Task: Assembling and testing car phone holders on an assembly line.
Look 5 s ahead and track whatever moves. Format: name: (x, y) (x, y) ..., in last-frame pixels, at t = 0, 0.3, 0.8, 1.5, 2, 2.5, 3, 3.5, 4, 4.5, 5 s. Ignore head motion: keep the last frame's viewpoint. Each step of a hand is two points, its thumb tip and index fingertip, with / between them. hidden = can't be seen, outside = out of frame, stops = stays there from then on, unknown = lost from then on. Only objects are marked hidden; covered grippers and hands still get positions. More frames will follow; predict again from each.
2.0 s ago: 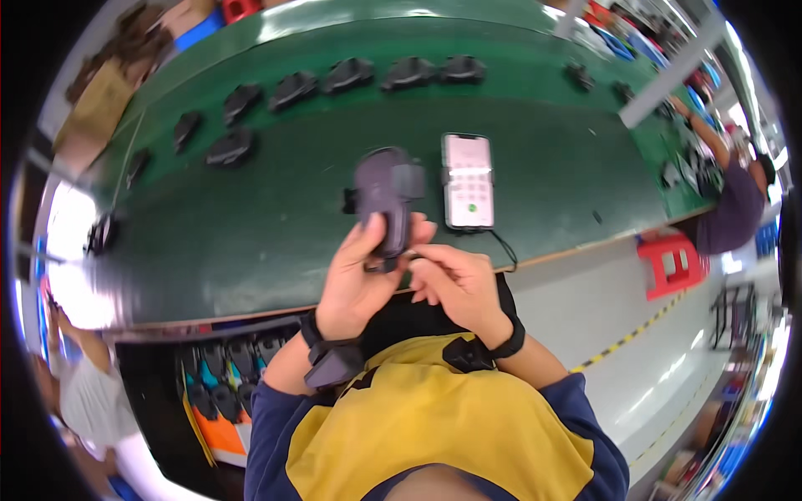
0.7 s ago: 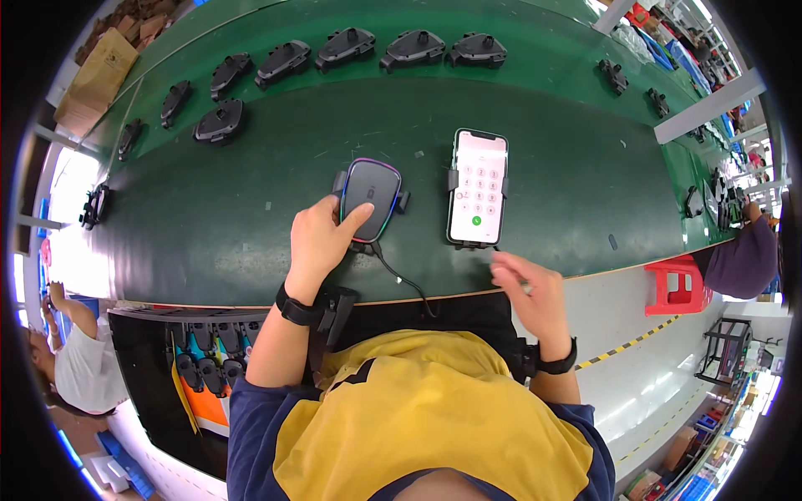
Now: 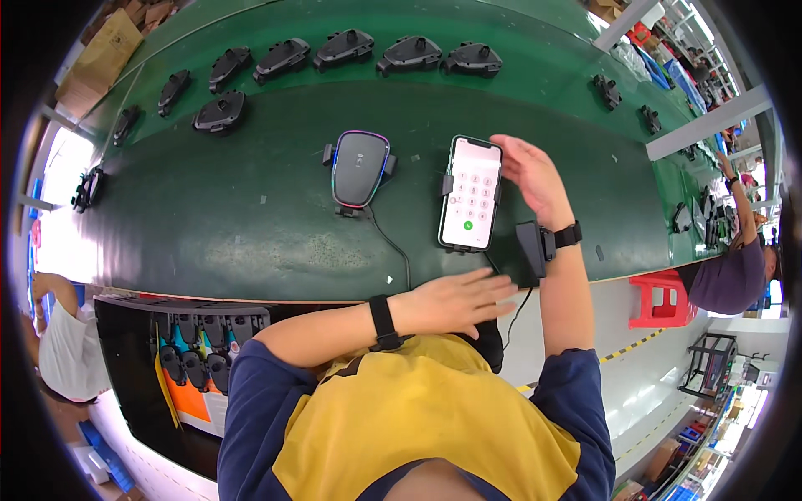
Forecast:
black car phone holder: (447, 185) (447, 185) (447, 185) (447, 185) (447, 185) (473, 203) (458, 203) stops
smartphone with lit dial screen: (471, 193) (482, 169) (390, 98) (366, 170) stops
black charging cable: (490, 263) (490, 263) (490, 263) (490, 263) (488, 235) (454, 260) (450, 264) (453, 266) (451, 259) (449, 259) (454, 264)
left hand: (476, 329)/(509, 301) (471, 316)/(512, 282) (475, 312)/(511, 282) (480, 309)/(510, 284) (468, 250)/(453, 246) (464, 225)/(461, 212) (453, 226)/(453, 211) (455, 229)/(458, 214) (454, 221)/(457, 210) stops
right hand: (511, 141)/(497, 136) (515, 124)/(505, 122) (444, 63)/(434, 67) (510, 143)/(502, 137) (496, 232)/(501, 227) (463, 256)/(461, 259) (455, 266)/(455, 267) (454, 268)/(451, 270) (453, 262)/(450, 264) (452, 260)/(447, 263) (458, 264)/(453, 267)

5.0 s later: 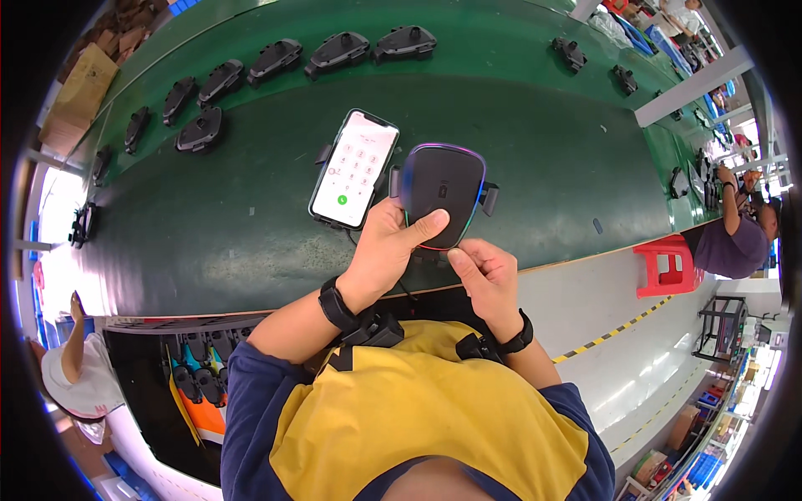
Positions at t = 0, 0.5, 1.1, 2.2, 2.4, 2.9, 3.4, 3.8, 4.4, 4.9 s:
black car phone holder: (442, 194) (401, 147) (450, 184) (478, 49) (469, 49) (440, 39) (436, 33) (428, 36) stops
black car phone holder: (569, 54) (569, 54) (569, 54) (569, 54) (569, 54) (569, 54) (569, 54) (569, 54) (539, 42) (532, 43)
black charging cable: (450, 253) (468, 264) (456, 269) (542, 226) (539, 225) (544, 220) (552, 219) (600, 208) (593, 208) (605, 206)
left hand: (444, 211)/(445, 195) (402, 169)/(400, 145) (445, 203)/(443, 195) (464, 47)/(461, 48) (460, 52)/(454, 47) (439, 52)/(433, 46) (469, 54)/(465, 56) (546, 69)/(541, 64) (540, 56)/(533, 39) (526, 39)/(517, 34)
right hand: (454, 253)/(450, 256) (453, 262)/(453, 231) (430, 282)/(424, 245) (535, 221)/(539, 212) (532, 223)/(535, 215) (534, 220)/(538, 212) (541, 220)/(544, 213) (588, 212)/(585, 211) (578, 214)/(581, 212) (586, 203)/(587, 204)

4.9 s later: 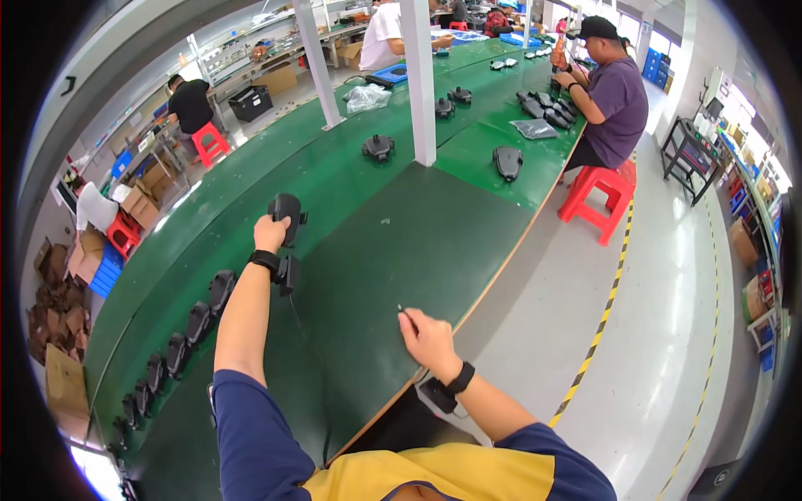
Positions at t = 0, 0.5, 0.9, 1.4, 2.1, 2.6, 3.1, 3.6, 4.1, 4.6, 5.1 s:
black car phone holder: (237, 400) (237, 400) (237, 400) (237, 400) (237, 400) (237, 400) (237, 400) (237, 400) (267, 393) (266, 395) (285, 408)
black car phone holder: (287, 217) (249, 371) (255, 400) (261, 401) (287, 379) (347, 390) stops
smartphone with lit dial screen: (223, 410) (223, 410) (223, 410) (223, 410) (223, 410) (223, 410) (223, 410) (221, 353) (294, 321) (325, 350) (325, 350)
black charging cable: (405, 314) (321, 392) (294, 427) (315, 422) (330, 403) (351, 388) (384, 384) stops
left hand: (282, 217)/(277, 218) (245, 373)/(262, 364) (249, 412)/(269, 400) (247, 418)/(271, 403) (280, 399)/(289, 382) (259, 433)/(253, 424) (260, 429)/(237, 408) (264, 427)/(246, 406) (255, 415)/(250, 405) (254, 413)/(252, 403) (283, 420)/(280, 401)
right hand: (402, 317)/(407, 314) (325, 397)/(318, 391) (298, 436)/(288, 427) (300, 435)/(293, 426) (315, 411)/(316, 411) (337, 387)/(343, 390) (261, 339)/(264, 341) (237, 300)/(239, 305) (294, 270)/(294, 276) (305, 313)/(304, 305) (309, 430)/(318, 430)

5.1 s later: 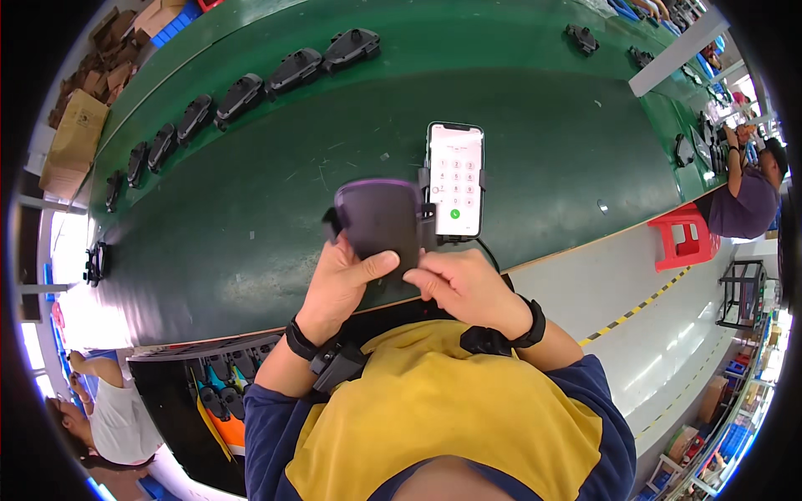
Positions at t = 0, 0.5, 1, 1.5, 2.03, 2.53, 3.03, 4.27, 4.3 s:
black car phone holder: (380, 225) (342, 221) (362, 216) (358, 155) (355, 108) (442, 43) (406, 38) stops
black charging cable: (382, 275) (389, 273) (391, 297) (400, 291) (575, 252) (561, 202) (562, 203) (572, 200) (572, 200)
left hand: (392, 249)/(394, 219) (331, 222)/(346, 206) (365, 223)/(384, 214) unknown
right hand: (413, 274)/(418, 277) (396, 290)/(398, 295) (402, 291)/(389, 285) (410, 302)/(397, 301) (606, 217)/(585, 215) (566, 203)/(567, 201) (566, 204)/(569, 201) (573, 202)/(574, 199) (573, 202)/(574, 199)

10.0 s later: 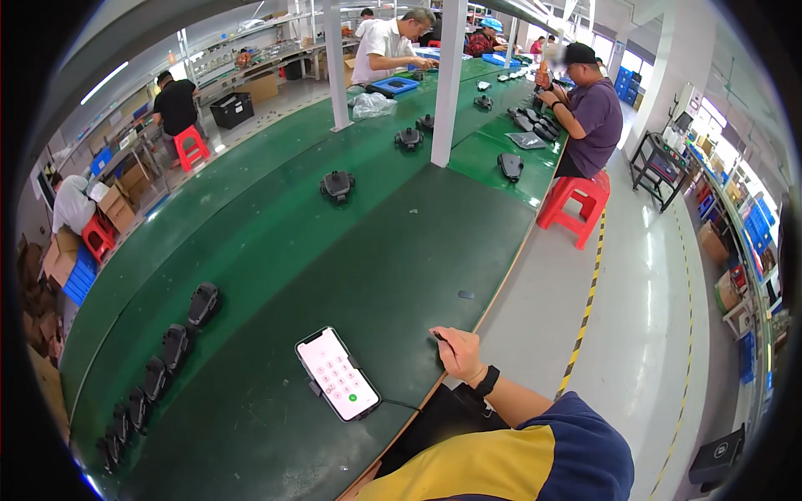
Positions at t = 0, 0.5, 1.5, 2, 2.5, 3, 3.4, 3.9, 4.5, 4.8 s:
black charging cable: (439, 337) (436, 335) (440, 372) (364, 443) (397, 393) (397, 392) (398, 396) stops
left hand: (360, 458)/(347, 453) (380, 457)/(370, 441) (382, 479)/(379, 464) (379, 462)/(377, 446) (373, 449)/(375, 447) (373, 442)/(374, 443) (371, 443)/(374, 445) (367, 440)/(368, 440) stops
right hand: (444, 339)/(436, 331) (442, 337)/(433, 328) (455, 366)/(453, 353) (360, 441)/(350, 432) (444, 312)/(441, 305) (428, 326)/(429, 317) (430, 327)/(432, 319) (429, 328)/(432, 325) (427, 327)/(426, 326) (427, 326)/(425, 323)

